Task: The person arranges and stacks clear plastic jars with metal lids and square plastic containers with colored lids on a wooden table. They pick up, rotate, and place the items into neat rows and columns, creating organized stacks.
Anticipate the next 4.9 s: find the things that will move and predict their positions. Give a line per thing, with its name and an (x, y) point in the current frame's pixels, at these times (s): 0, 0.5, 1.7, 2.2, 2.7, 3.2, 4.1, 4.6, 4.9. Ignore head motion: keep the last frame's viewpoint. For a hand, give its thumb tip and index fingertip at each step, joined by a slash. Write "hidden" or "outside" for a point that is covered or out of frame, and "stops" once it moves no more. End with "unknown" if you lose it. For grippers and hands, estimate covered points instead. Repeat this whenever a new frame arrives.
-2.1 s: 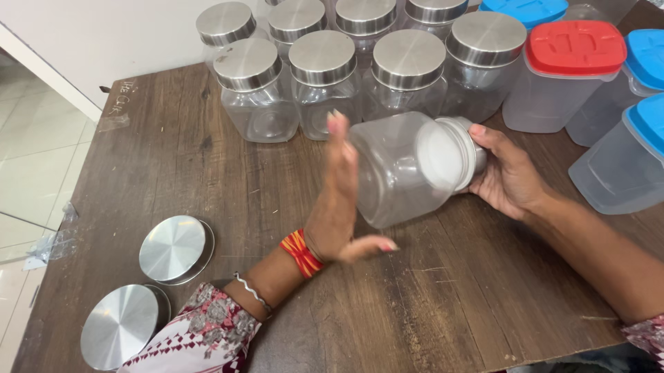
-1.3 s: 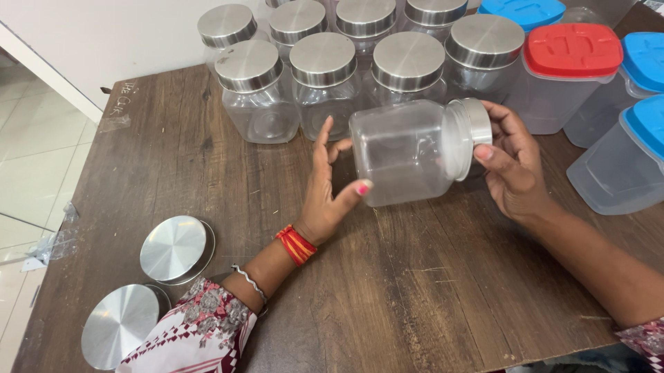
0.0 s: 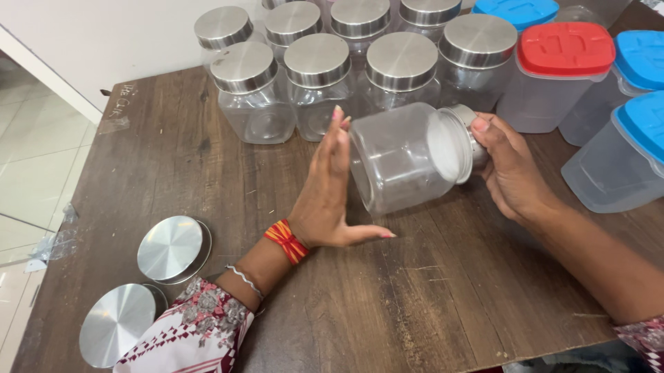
clear jar with steel lid: (415, 155) (421, 165) (392, 157) (340, 139) (255, 122) (259, 103) (252, 97) stops
clear plastic jar: hidden hidden hidden hidden hidden hidden (574, 1) outside outside
clear jar with smudged steel lid: (253, 92) (253, 92) (253, 92) (253, 92) (228, 67) (231, 38) stops
left hand: (387, 237)/(338, 138) (393, 220)/(387, 170) (385, 216)/(327, 130) (361, 180)/(270, 113) (293, 136)/(200, 117) (273, 127)/(217, 94) (397, 233)/(389, 176) (400, 220)/(389, 176) (401, 210)/(394, 175)
right hand: (480, 120)/(458, 121) (486, 120)/(465, 126) (478, 194)/(471, 116) (419, 214)/(410, 169) (418, 201)/(411, 175) (418, 202)/(415, 181) (583, 4)/outside outside outside

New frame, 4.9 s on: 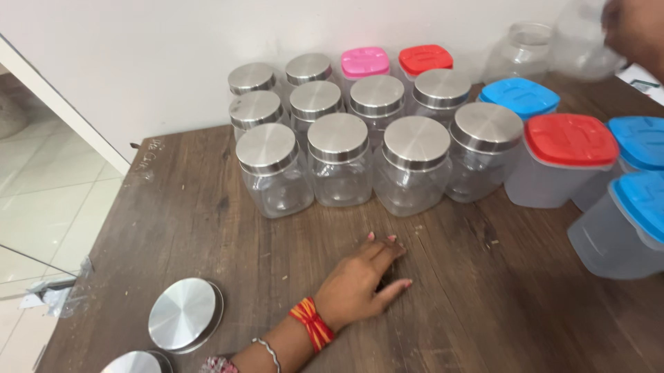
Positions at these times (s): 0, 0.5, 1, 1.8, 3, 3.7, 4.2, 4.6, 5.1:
clear plastic jar: (588, 39) (435, 232) (408, 237) (401, 235) (403, 241) (415, 235) (401, 257) (403, 261) (392, 258)
round steel lid: (185, 315) (185, 315) (185, 315) (427, 218) (406, 223) (426, 218) (462, 243) (473, 273) (463, 278)
left hand: (408, 285)/(402, 248) (388, 269)/(378, 233) (278, 287)/(235, 242) (434, 235)/(408, 179) (412, 297)/(356, 191) (408, 289)/(347, 190) (390, 294)/(350, 207) (393, 290)/(362, 197) (380, 276)/(353, 197)
right hand: (601, 60)/(597, 41) (462, 247)/(440, 226) (424, 265)/(459, 194) (405, 279)/(445, 187) (416, 287)/(436, 213) (433, 276)/(463, 207) (475, 286)/(473, 192) (468, 301)/(455, 216) (451, 317)/(448, 223)

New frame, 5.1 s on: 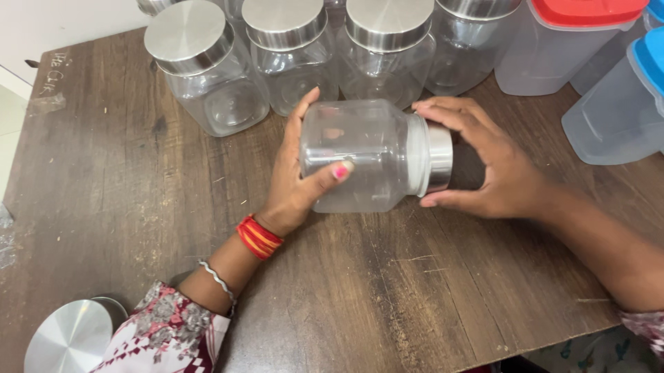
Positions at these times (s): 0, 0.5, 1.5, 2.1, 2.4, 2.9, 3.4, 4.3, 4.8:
clear plastic jar: (361, 155) (347, 156) (358, 155) (350, 156) (372, 174) (345, 155) stops
round steel lid: (437, 157) (422, 160) (425, 148) (420, 149) (436, 153) (419, 152) (420, 158) (414, 150) (415, 157)
left hand: (348, 173)/(313, 92) (324, 162)/(311, 93) (361, 209)/(297, 98) (335, 190)/(288, 99) (375, 242)/(309, 122) (316, 171)/(298, 100) (308, 168)/(302, 105) (301, 160)/(305, 111) (304, 165)/(303, 106)
right hand: (425, 209)/(421, 106) (418, 192)/(422, 116) (435, 144)/(404, 120) (423, 192)/(424, 99) (454, 134)/(411, 134) (434, 202)/(429, 103) (424, 206)/(424, 113) (423, 207)/(430, 103) (431, 183)/(424, 109)

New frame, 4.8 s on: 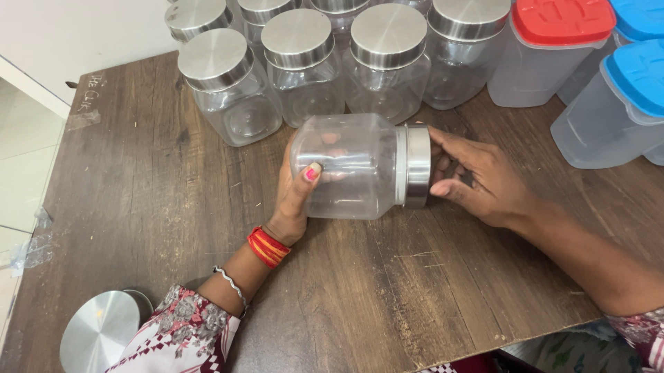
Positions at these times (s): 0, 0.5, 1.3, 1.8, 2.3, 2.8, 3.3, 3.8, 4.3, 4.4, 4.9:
clear plastic jar: (348, 166) (341, 159) (339, 163) (348, 171) (337, 165) (338, 167) (341, 171) (343, 171) (350, 174) (353, 176) (377, 183)
round steel lid: (417, 166) (403, 154) (411, 158) (416, 178) (410, 162) (410, 168) (412, 175) (416, 176) (423, 175) (428, 176) (461, 170)
left hand: (312, 173)/(311, 119) (293, 165)/(317, 125) (315, 167)/(313, 119) (312, 167)/(321, 118) (307, 168)/(318, 122) (303, 166)/(324, 125) (311, 168)/(320, 116) (311, 169)/(321, 116) (319, 179)/(315, 114) (326, 193)/(308, 115) (384, 251)/(305, 149)
right hand: (433, 190)/(425, 120) (452, 187)/(446, 95) (454, 227)/(465, 109) (412, 221)/(416, 130) (446, 191)/(433, 126) (415, 214)/(407, 153) (409, 225)/(417, 134) (410, 228)/(420, 129) (415, 230)/(425, 125) (420, 229)/(429, 126) (454, 226)/(463, 115)

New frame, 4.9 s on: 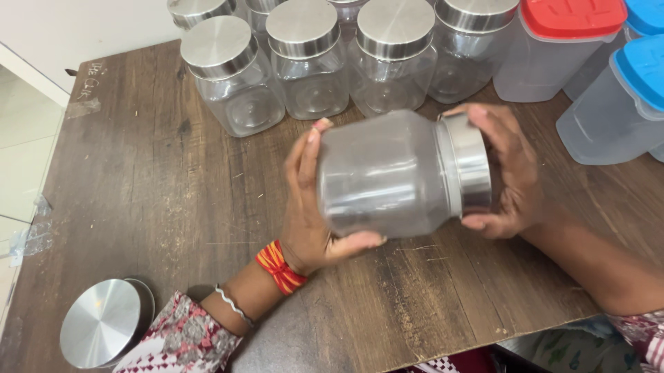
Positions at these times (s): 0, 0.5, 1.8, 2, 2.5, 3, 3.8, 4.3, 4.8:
clear plastic jar: (386, 174) (363, 167) (308, 148) (337, 307) stops
round steel lid: (468, 165) (373, 131) (300, 101) (333, 304) stops
round steel lid: (105, 322) (105, 322) (105, 322) (105, 322) (190, 276) (396, 229) (97, 112) (151, 48) (172, 98)
clear plastic jar: hidden hidden hidden hidden hidden hidden outside (435, 6) (365, 66)
small container with red lid: hidden hidden hidden hidden hidden outside outside outside (290, 23)
clear jar with smudged steel lid: (202, 10) (202, 10) (202, 10) (202, 10) (202, 10) (202, 10) (202, 10) (202, 10) (230, 99)
clear jar with steel lid: hidden outside outside outside outside outside outside outside (236, 48)
clear jar with steel lid: hidden outside outside outside outside outside outside outside (316, 85)
clear jar with steel lid: hidden outside outside outside outside outside outside outside (406, 90)
left hand: (388, 247)/(311, 143) (377, 210)/(312, 131) (315, 201)/(252, 122) (278, 217)/(245, 165) (232, 284)/(193, 241) (410, 261)/(393, 185) (141, 114)/(167, 84) (102, 39)/(150, 27) (125, 77)/(188, 75)
right hand: (459, 223)/(470, 112) (429, 212)/(434, 117) (393, 209)/(387, 163) (389, 214)/(380, 166) (385, 225)/(374, 182) (406, 185)/(398, 156) outside (443, 18)/(436, 20) (389, 74)/(379, 76)

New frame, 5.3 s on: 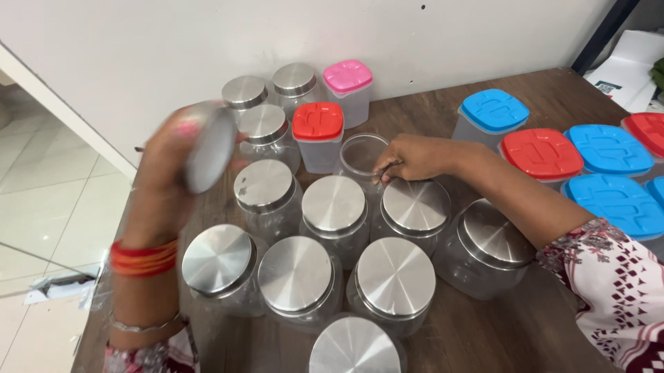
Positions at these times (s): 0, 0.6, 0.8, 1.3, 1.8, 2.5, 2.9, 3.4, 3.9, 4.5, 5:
round steel lid: (210, 147) (353, 160) (359, 161) (356, 160) (391, 102) (402, 101) (392, 106) (383, 111) (378, 116) (392, 110) (400, 128)
clear plastic jar: (364, 164) (354, 184) (360, 185) (360, 186) (373, 138) (334, 113) (327, 114) (322, 118) (319, 119) (333, 110) (354, 126)
left hand: (188, 127)/(224, 109) (373, 192)/(355, 140) (369, 198)/(345, 124) (357, 185)/(342, 113) (370, 171)/(325, 115) (313, 120)/(285, 69) (294, 115)/(275, 68) (287, 112)/(287, 73) (286, 116)/(275, 73) (258, 101)/(279, 81) (334, 159)/(301, 83)
right hand: (387, 181)/(373, 180) (389, 154)/(376, 130) (375, 163)/(365, 136) (368, 189)/(351, 132) (380, 124)/(401, 79) (400, 130)/(400, 65) (392, 139)/(395, 65) (381, 152)/(392, 71) (375, 132)/(378, 69) (399, 108)/(385, 76) (404, 85)/(369, 112)

